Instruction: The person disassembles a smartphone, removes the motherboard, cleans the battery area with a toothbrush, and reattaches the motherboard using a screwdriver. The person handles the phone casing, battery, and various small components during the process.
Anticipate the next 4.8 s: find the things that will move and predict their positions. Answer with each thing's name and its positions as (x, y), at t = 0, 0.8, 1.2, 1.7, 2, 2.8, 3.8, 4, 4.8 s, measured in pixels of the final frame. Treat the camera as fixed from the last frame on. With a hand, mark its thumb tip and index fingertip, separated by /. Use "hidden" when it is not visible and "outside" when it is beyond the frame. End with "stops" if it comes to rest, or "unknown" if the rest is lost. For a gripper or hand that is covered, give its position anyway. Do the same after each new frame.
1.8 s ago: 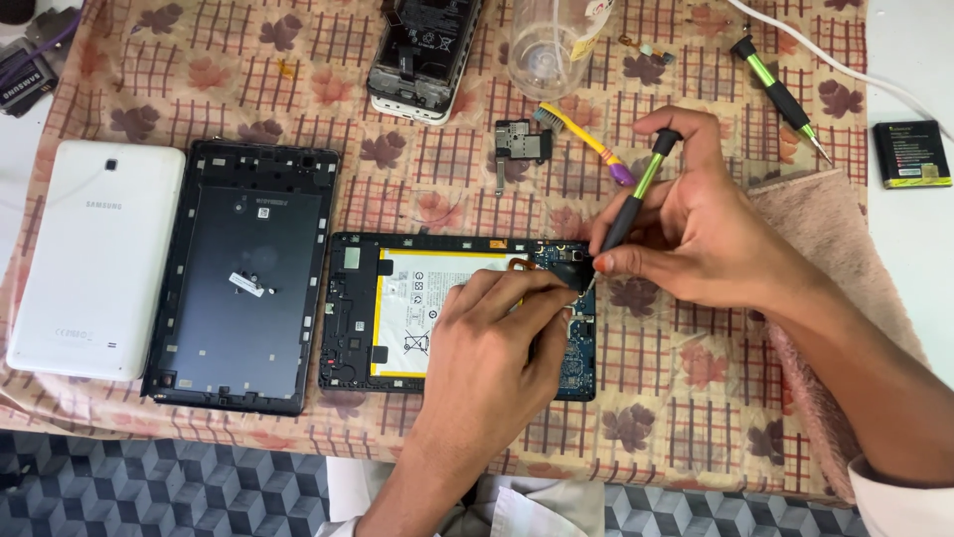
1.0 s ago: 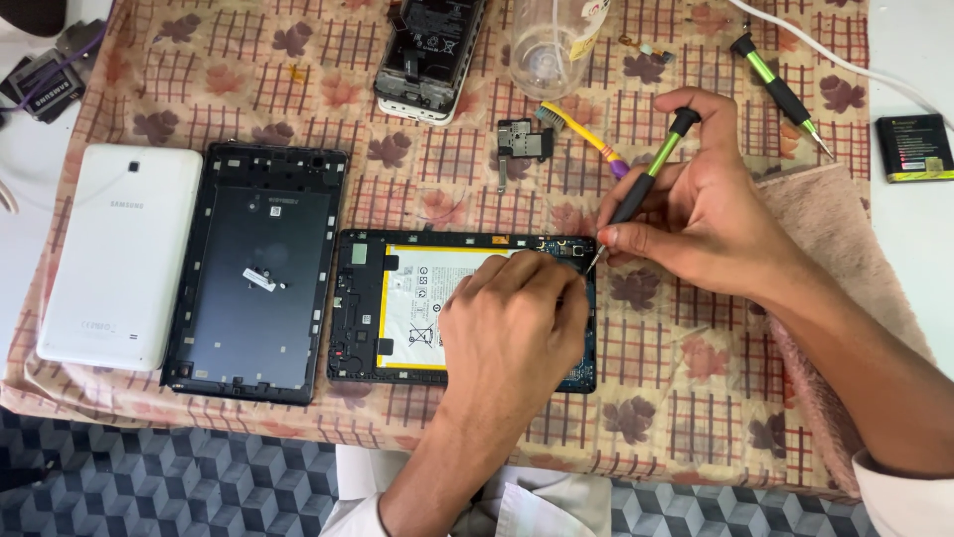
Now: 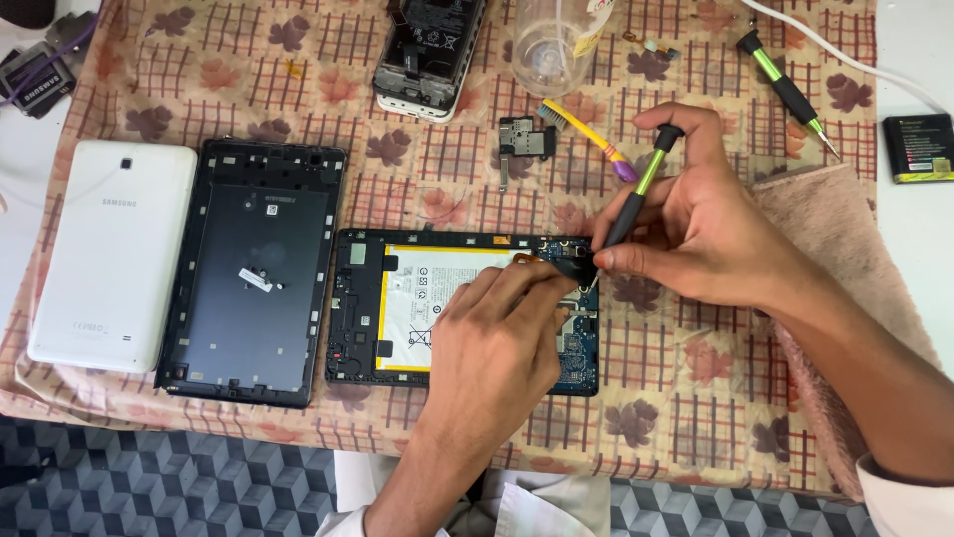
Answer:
green and black screwdriver: (638, 197) (633, 203) (646, 188) (646, 187) (645, 186) (634, 198) (644, 216) (614, 259) (624, 279)
left hand: (549, 310)/(565, 285) (546, 311)/(563, 298) (558, 321)/(574, 293) (558, 327)/(577, 300) (554, 315)/(567, 283) (555, 316)/(570, 289) (531, 366)/(530, 248) (529, 368)/(528, 249) (528, 384)/(522, 246)
right hand: (608, 248)/(637, 128) (612, 256)/(631, 138) (614, 237)/(648, 116) (611, 237)/(651, 115) (616, 235)/(651, 117) (609, 250)/(635, 133) (610, 257)/(662, 137) (588, 308)/(628, 195) (577, 322)/(572, 300)

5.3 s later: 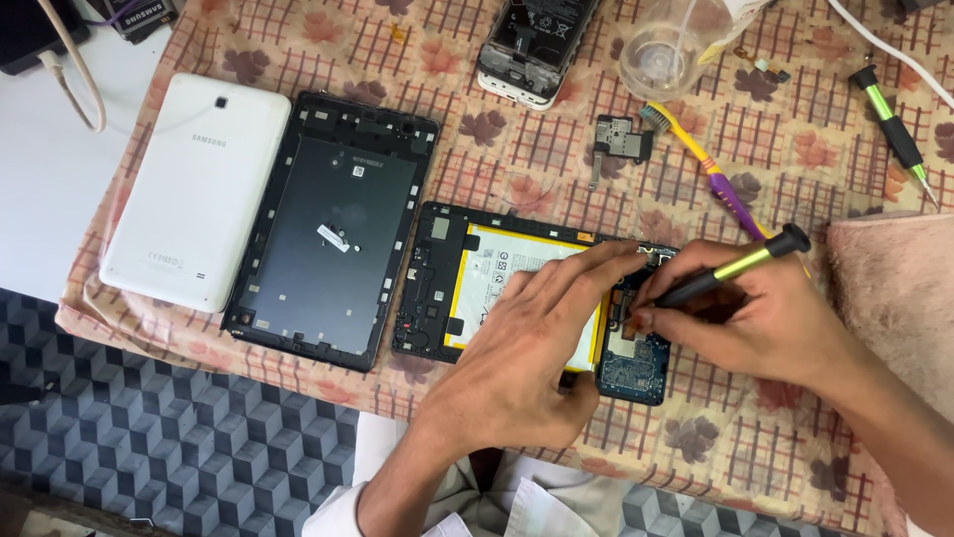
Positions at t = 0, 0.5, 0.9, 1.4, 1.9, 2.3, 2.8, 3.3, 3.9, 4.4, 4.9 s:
green and black screwdriver: (715, 276) (692, 325) (689, 316) (686, 313) (692, 311) (692, 306) (691, 311) (693, 302) (798, 223) (725, 219) (723, 223)
left hand: (571, 390)/(632, 255) (591, 388)/(635, 255) (594, 385)/(634, 256) (601, 390)/(629, 251) (597, 385)/(635, 253) (596, 390)/(630, 257) (594, 368)/(627, 256) (599, 370)/(632, 256) (611, 367)/(622, 261) (125, 146)/(97, 108) outside
right hand: (659, 323)/(653, 303) (650, 391)/(644, 371) (656, 379)/(644, 360) (650, 379)/(639, 360) (658, 378)/(650, 358) (662, 377)/(660, 365) (650, 379)/(650, 367) (654, 367)/(654, 361) (720, 250)/(714, 237) (677, 252)/(666, 237) (682, 255)/(678, 241)

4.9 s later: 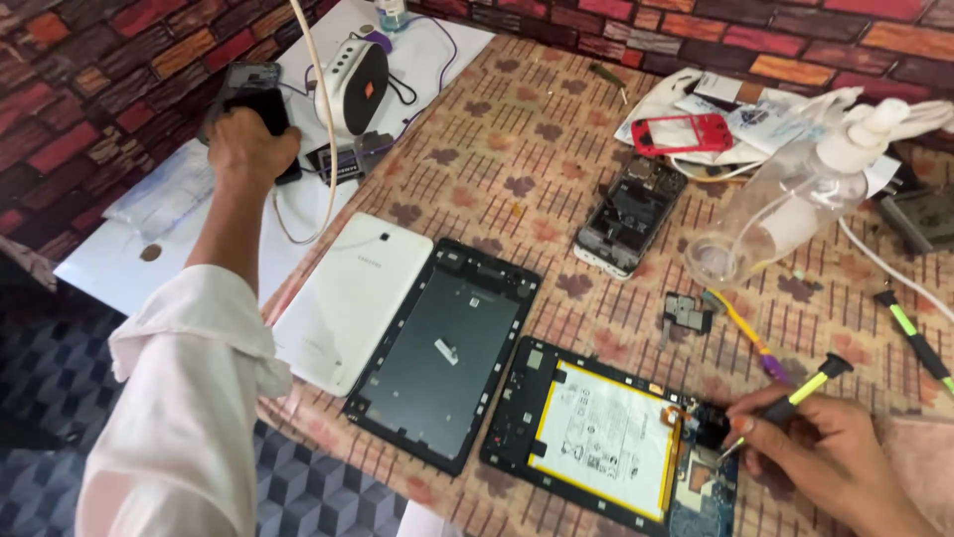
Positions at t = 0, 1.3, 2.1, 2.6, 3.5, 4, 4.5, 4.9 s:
green and black screwdriver: (787, 406) (839, 385) (793, 411) (811, 422) (779, 420) (784, 426) (820, 399) (809, 387)
left hand: (296, 132)/(250, 128) outside/(648, 412) outside/(691, 442) outside/(686, 438) outside/(678, 436) outside/(685, 439) outside/(686, 440) outside/(679, 436)
right hand: (749, 428)/(743, 414) (782, 389)/(858, 343) (745, 429)/(832, 357) (768, 440)/(827, 390) (743, 444)/(818, 371) (754, 438)/(830, 378) (787, 415)/(875, 389) (779, 412)/(869, 367)

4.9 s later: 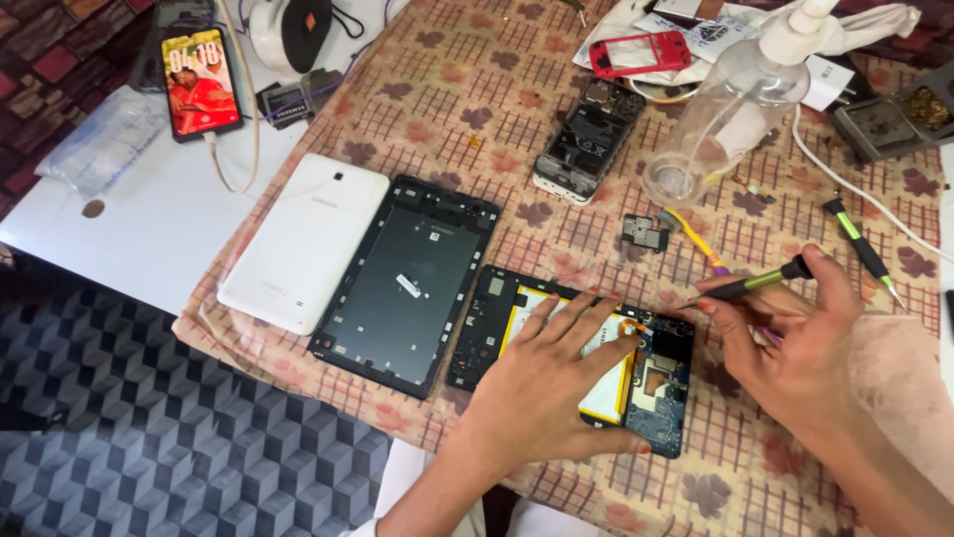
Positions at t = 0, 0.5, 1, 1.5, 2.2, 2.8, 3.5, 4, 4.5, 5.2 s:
green and black screwdriver: (745, 285) (746, 279) (724, 256) (692, 292) (694, 288) (699, 285) (698, 280) (696, 280) (712, 270) (715, 267)
left hand: (643, 454)/(629, 338) (644, 455)/(631, 342) (634, 453)/(628, 335) (638, 450)/(631, 333) (628, 450)/(626, 337) (632, 450)/(628, 334) (634, 450)/(628, 336) (633, 449)/(626, 337) (495, 379)/(404, 307) (551, 493)/(515, 418)
right hand: (721, 313)/(794, 258) (714, 303)/(772, 272) (722, 287)/(772, 241) (699, 307)/(704, 291) (703, 311)/(704, 287) (707, 313)/(706, 284) (706, 309)/(704, 284) (704, 312)/(700, 285) (721, 299)/(716, 277) (725, 286)/(721, 275)

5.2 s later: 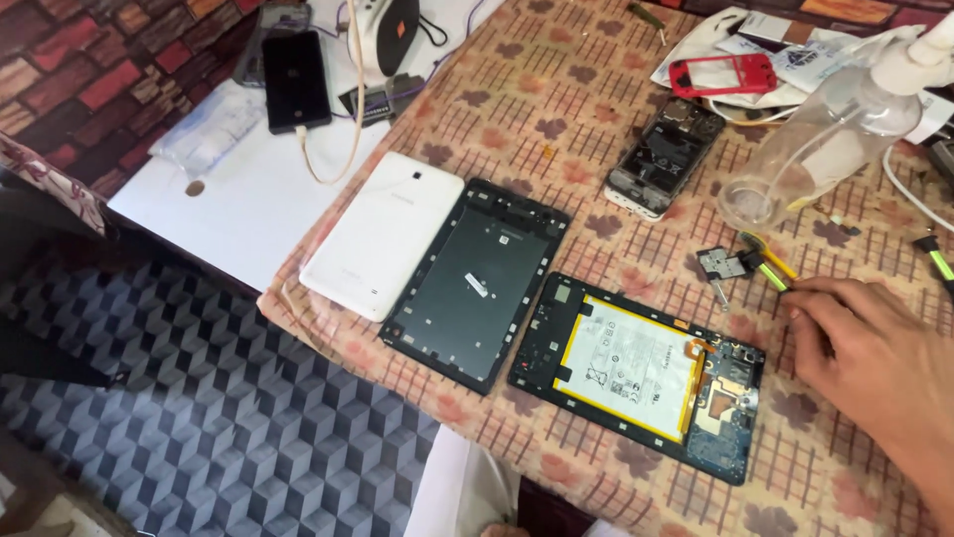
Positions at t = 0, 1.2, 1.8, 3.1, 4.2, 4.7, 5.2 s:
green and black screwdriver: (789, 292) (778, 312) (783, 301) (789, 285) (794, 286) (798, 290) (840, 286)
yellow and purple toothbrush: (797, 282) (802, 308) (803, 302) (800, 268) (809, 278) (822, 277) (839, 290)
left hand: (607, 505)/(569, 427) (645, 324)/(645, 308) (690, 310)/(675, 243) (689, 312)/(692, 286) (686, 303)/(690, 284) (710, 403)/(704, 330) (705, 379)/(698, 327)
right hand: (799, 313)/(795, 302) (794, 323)/(808, 293) (810, 320)/(814, 300) (800, 324)/(799, 281) (819, 309)/(814, 279) (809, 311)/(812, 287) (846, 304)/(871, 274)

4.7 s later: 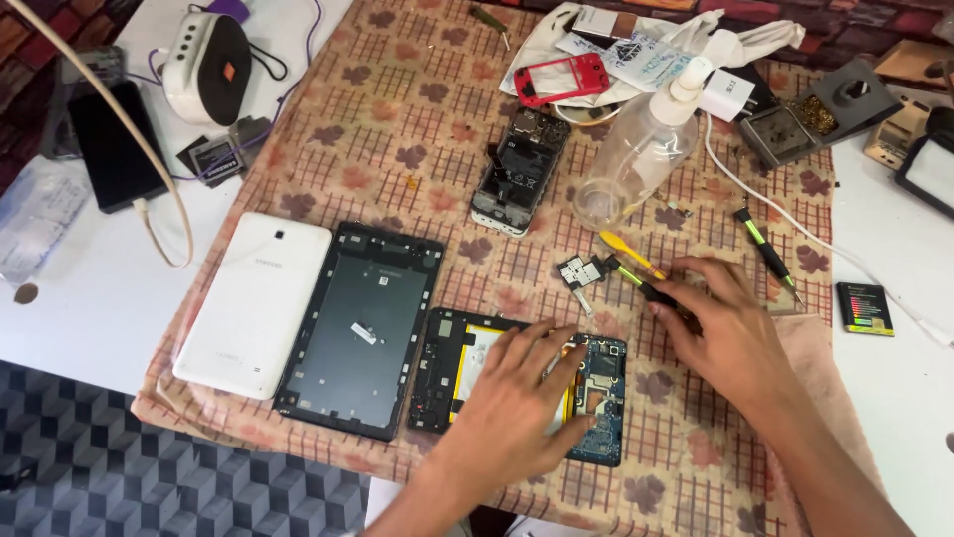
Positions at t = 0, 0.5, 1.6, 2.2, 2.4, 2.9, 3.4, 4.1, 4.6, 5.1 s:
green and black screwdriver: (650, 291) (676, 293) (762, 263) (766, 482) (790, 480) (677, 280) (656, 314) (651, 320) (701, 292) (700, 295)
pink towel: (808, 388) (808, 388) (808, 388) (825, 483) (787, 491) (773, 473) stops
yellow and purple toothbrush: (666, 279) (676, 296) (676, 296) (676, 296) (676, 296) (676, 296) (676, 296) (676, 296) hidden hidden
left hand: (584, 422)/(573, 355) (577, 401)/(567, 352) (590, 411)/(565, 354) (581, 406)/(562, 350) (581, 408)/(562, 352) (586, 409)/(568, 350) (582, 411)/(568, 350) (581, 411)/(572, 356) (530, 372)/(526, 325) (301, 409)/(280, 391)
right hand: (660, 309)/(660, 287) (681, 309)/(697, 279) (723, 290)/(738, 258) (778, 492)/(790, 464) (769, 490)/(780, 454) (655, 289)/(659, 287) (640, 319)/(677, 283) (635, 325)/(674, 296) (677, 300)/(725, 275) (672, 300)/(708, 283)

